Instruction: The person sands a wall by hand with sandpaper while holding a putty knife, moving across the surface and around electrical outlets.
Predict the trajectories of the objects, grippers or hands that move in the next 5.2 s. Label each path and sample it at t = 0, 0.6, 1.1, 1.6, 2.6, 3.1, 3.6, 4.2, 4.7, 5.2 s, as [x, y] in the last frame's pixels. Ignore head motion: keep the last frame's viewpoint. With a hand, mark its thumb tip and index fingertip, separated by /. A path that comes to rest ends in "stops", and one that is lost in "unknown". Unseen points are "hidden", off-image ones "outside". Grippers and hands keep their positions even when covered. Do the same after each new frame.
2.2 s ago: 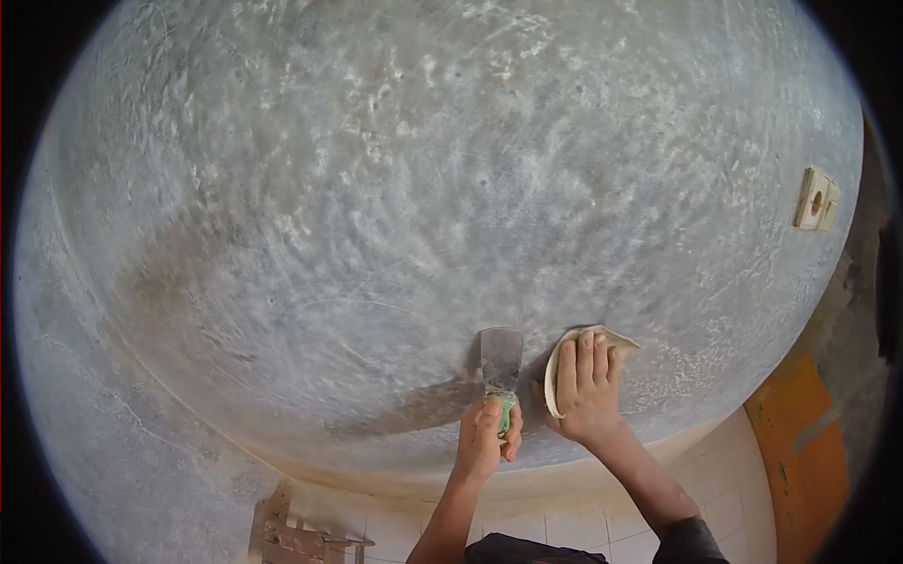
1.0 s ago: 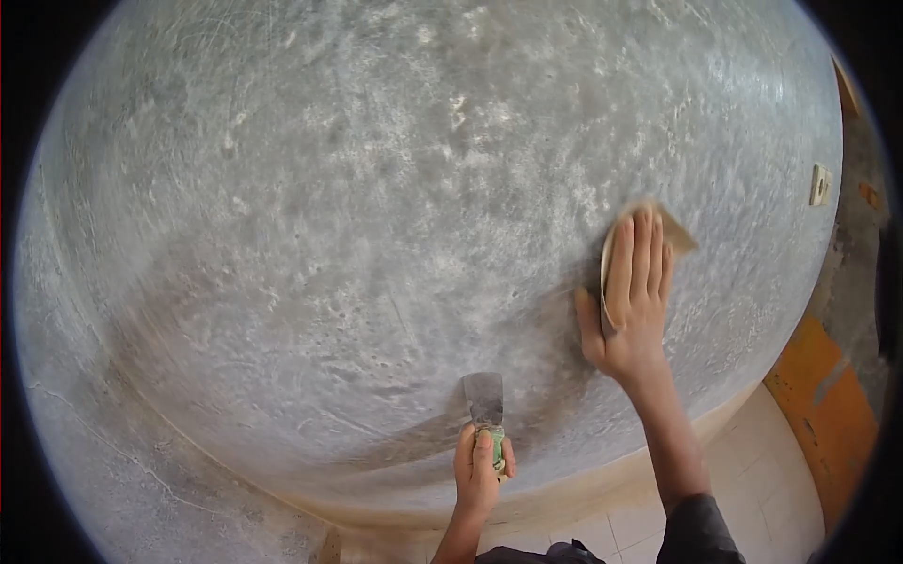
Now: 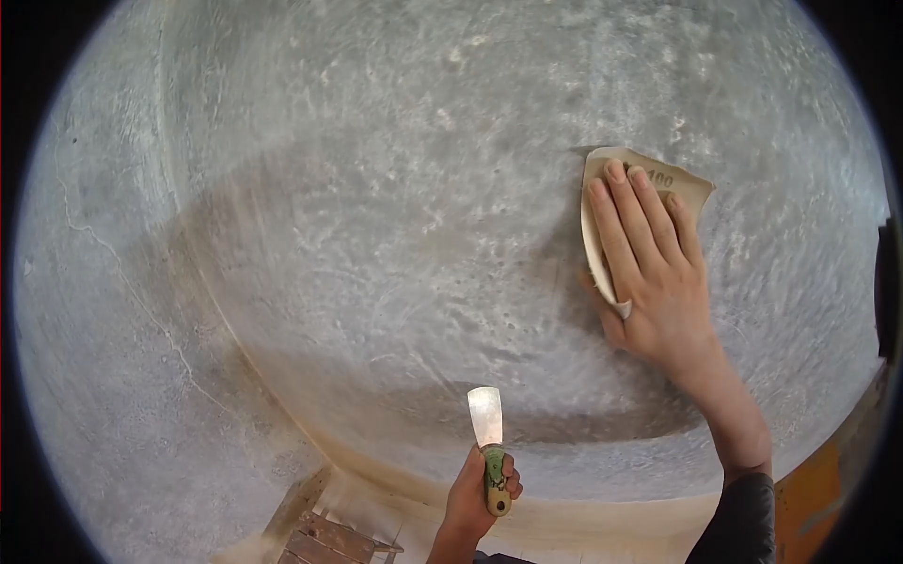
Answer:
putty knife with green handle: [490, 441] [356, 406] [301, 385] [300, 386] [289, 376] [284, 371] [287, 370] [295, 375] [405, 406] [483, 420]
beige sandpaper sheet: [638, 216] [424, 271] [334, 306] [291, 313] [258, 235] [249, 118] [355, 193] [461, 289] [604, 282] [697, 351]
left hand: [476, 454]/[497, 445] [346, 419]/[363, 414] [292, 392]/[303, 392] [292, 392]/[303, 392] [278, 382]/[294, 383] [273, 377]/[289, 378] [277, 379]/[288, 380] [284, 383]/[299, 387] [385, 414]/[414, 416] [463, 428]/[494, 431]
right hand: [599, 283]/[604, 187] [427, 321]/[390, 255] [350, 322]/[323, 273] [308, 331]/[271, 299] [271, 256]/[237, 224] [261, 156]/[245, 112] [350, 246]/[335, 188] [415, 302]/[456, 268] [531, 295]/[594, 249] [637, 350]/[702, 325]

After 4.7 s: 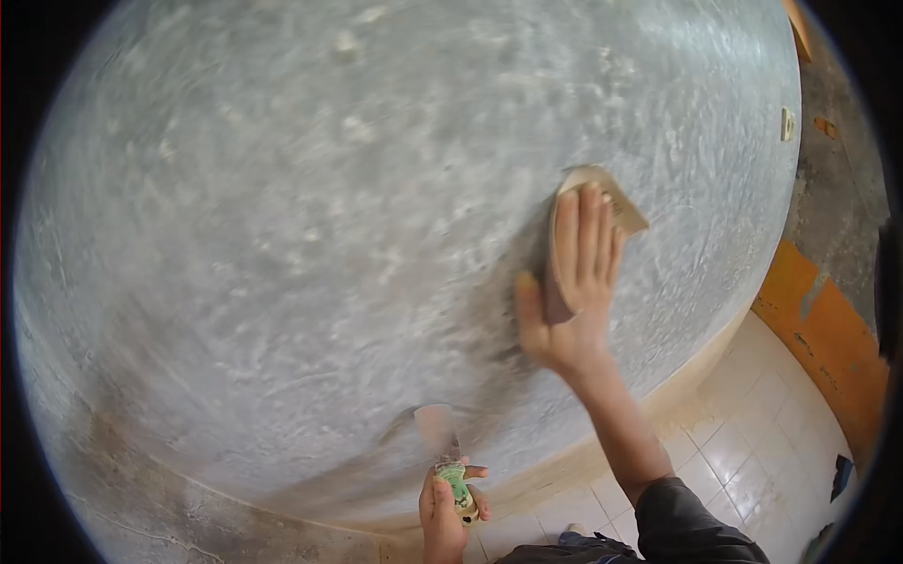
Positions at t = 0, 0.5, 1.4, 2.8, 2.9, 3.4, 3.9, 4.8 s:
putty knife with green handle: [446, 457] [523, 417] [570, 397] [685, 326] [688, 322] [699, 315] [731, 288] [740, 274]
beige sandpaper sheet: [590, 230] [673, 243] [653, 349] [705, 313] [714, 296] [736, 274] [751, 262] [757, 261]
left hand: [438, 479]/[457, 459] [516, 437]/[536, 419] [569, 410]/[570, 427] [690, 336]/[689, 350] [694, 333]/[692, 348] [701, 320]/[703, 336] [736, 294]/[736, 307] [744, 280]/[744, 290]
right hand: [520, 280]/[565, 204] [623, 271]/[667, 220] [624, 361]/[659, 335] [682, 325]/[705, 297] [693, 307]/[717, 283] [718, 283]/[740, 264] [736, 268]/[752, 251] [744, 268]/[759, 253]

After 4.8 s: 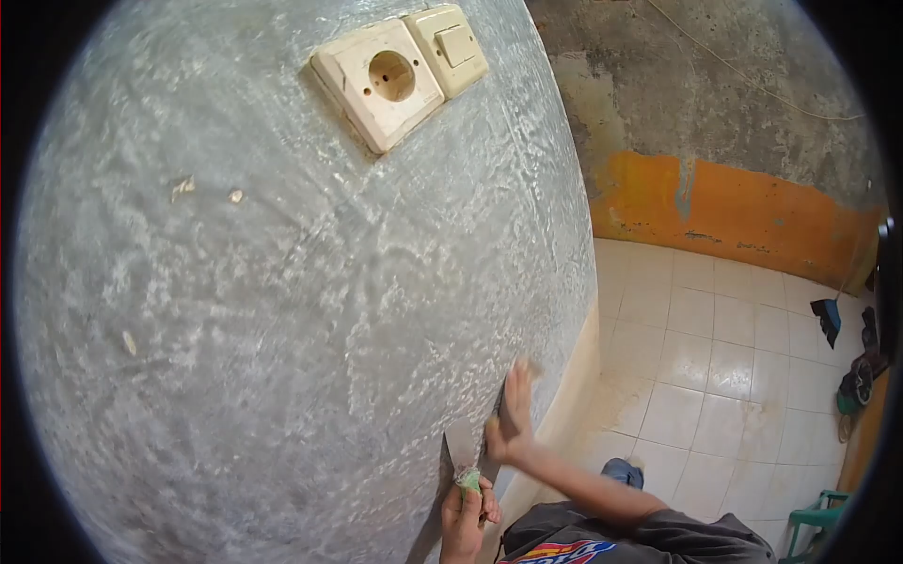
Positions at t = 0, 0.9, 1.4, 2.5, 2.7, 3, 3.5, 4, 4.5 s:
putty knife with green handle: [466, 468] [543, 326] [543, 306] [561, 252] [559, 246] [559, 251] [508, 336] [449, 435] [444, 445]
beige sandpaper sheet: [516, 388] [571, 283] [573, 272] [533, 70] [523, 67] [521, 21] [524, 139] [494, 255] [451, 331]
left hand: [467, 490]/[485, 486] [554, 338]/[568, 335] [555, 315]/[562, 312] [579, 257]/[576, 252] [577, 251]/[573, 247] [579, 256]/[582, 254] [530, 348]/[528, 331] [469, 456]/[479, 424] [463, 468]/[475, 434]
right hand: [490, 418]/[514, 374] [548, 313]/[557, 264] [552, 305]/[560, 259] [545, 110]/[517, 63] [540, 111]/[512, 56] [528, 57]/[506, 10] [534, 174]/[498, 129] [515, 274]/[472, 259] [485, 334]/[424, 353]

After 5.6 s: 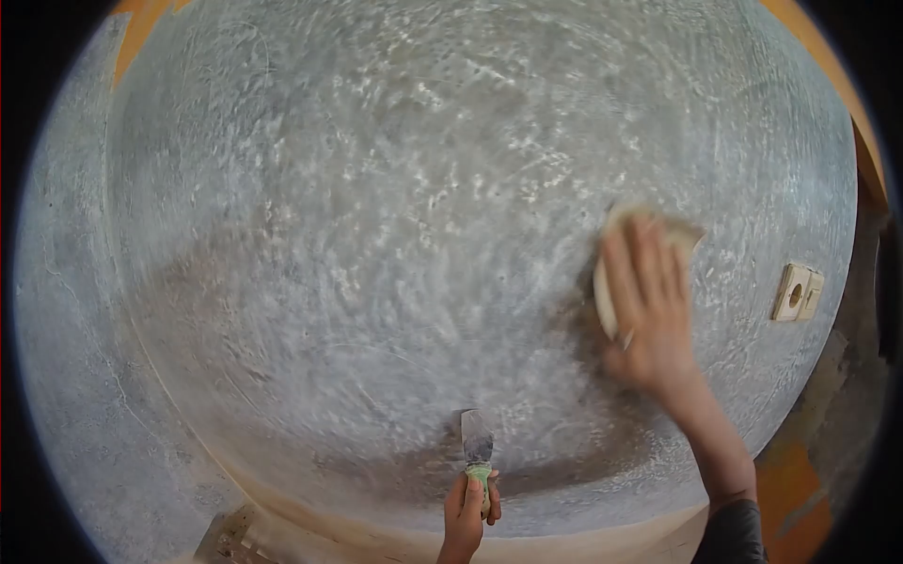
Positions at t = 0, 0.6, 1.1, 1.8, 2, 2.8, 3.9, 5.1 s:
putty knife with green handle: [478, 460] [468, 466] [471, 454] [388, 445] [333, 428] [263, 411] [186, 369] [178, 382]
beige sandpaper sheet: [641, 262] [525, 294] [622, 274] [472, 289] [423, 177] [284, 334] [180, 286] [167, 340]
left hand: [472, 478]/[493, 472] [461, 484]/[483, 483] [466, 474]/[487, 472] [389, 470]/[406, 469] [333, 451]/[351, 454] [258, 429]/[272, 432] [181, 380]/[193, 385] [175, 390]/[187, 395]
right hand: [599, 310]/[591, 244] [519, 349]/[499, 271] [600, 335]/[590, 252] [483, 343]/[432, 283] [409, 269]/[368, 187] [298, 372]/[257, 313] [187, 312]/[168, 280] [179, 361]/[153, 338]

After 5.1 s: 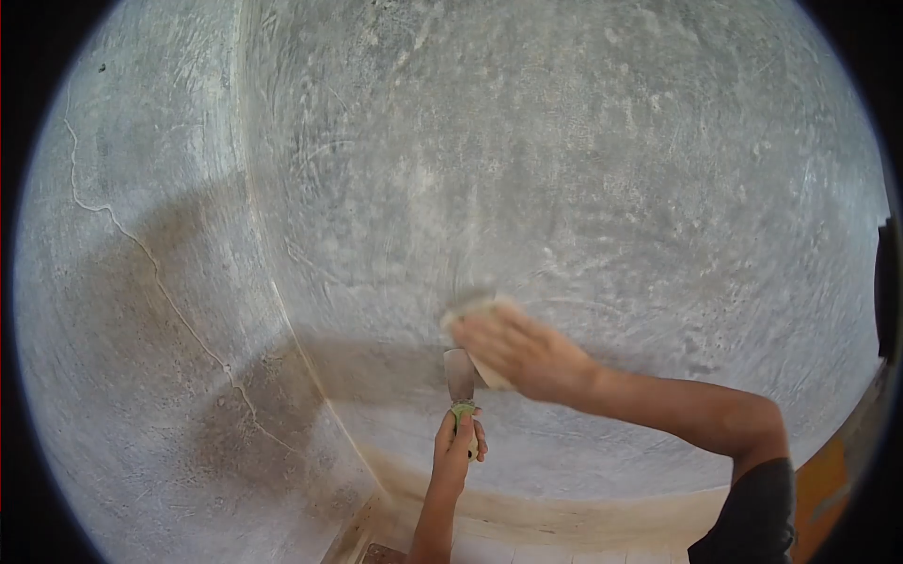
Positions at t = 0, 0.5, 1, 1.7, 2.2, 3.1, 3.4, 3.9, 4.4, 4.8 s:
putty knife with green handle: [461, 398] [464, 399] [474, 405] [464, 534] outside [362, 552] [358, 540] [290, 535] [319, 485] [338, 337]
beige sandpaper sheet: [485, 336] [545, 358] [541, 404] [486, 516] [458, 561] [398, 551] [399, 544] [385, 558] [404, 486] [414, 297]
left hand: [465, 414]/[481, 415] [471, 415]/[484, 417] [482, 422]/[487, 422] [478, 543]/[475, 540] outside outside/[371, 558] [364, 557]/[365, 547] [283, 554]/[312, 548] [301, 496]/[330, 506] [318, 354]/[352, 367]
right hand: [507, 370]/[455, 337] [548, 390]/[524, 347] [523, 434]/[523, 390] unknown

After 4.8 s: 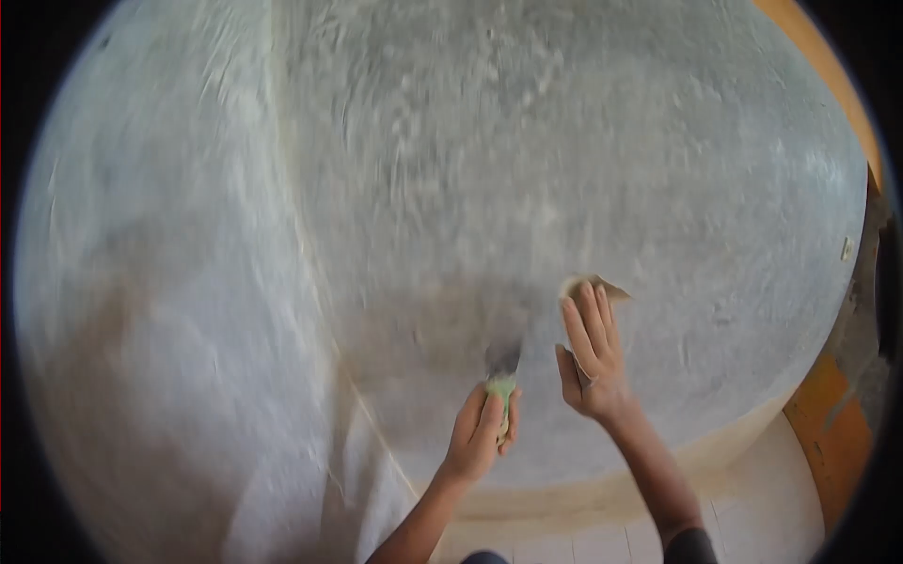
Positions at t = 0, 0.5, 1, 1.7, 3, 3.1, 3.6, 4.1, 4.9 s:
putty knife with green handle: [502, 372] [457, 40] [437, 12] outside [364, 1] [356, 4] outside outside outside
beige sandpaper sheet: [590, 313] outside outside outside outside outside outside outside outside
left hand: [495, 393]/[517, 396] [443, 31]/[476, 62] outside/[461, 27] outside unknown
right hand: [566, 345]/[568, 300] outside outside outside outside outside outside outside outside

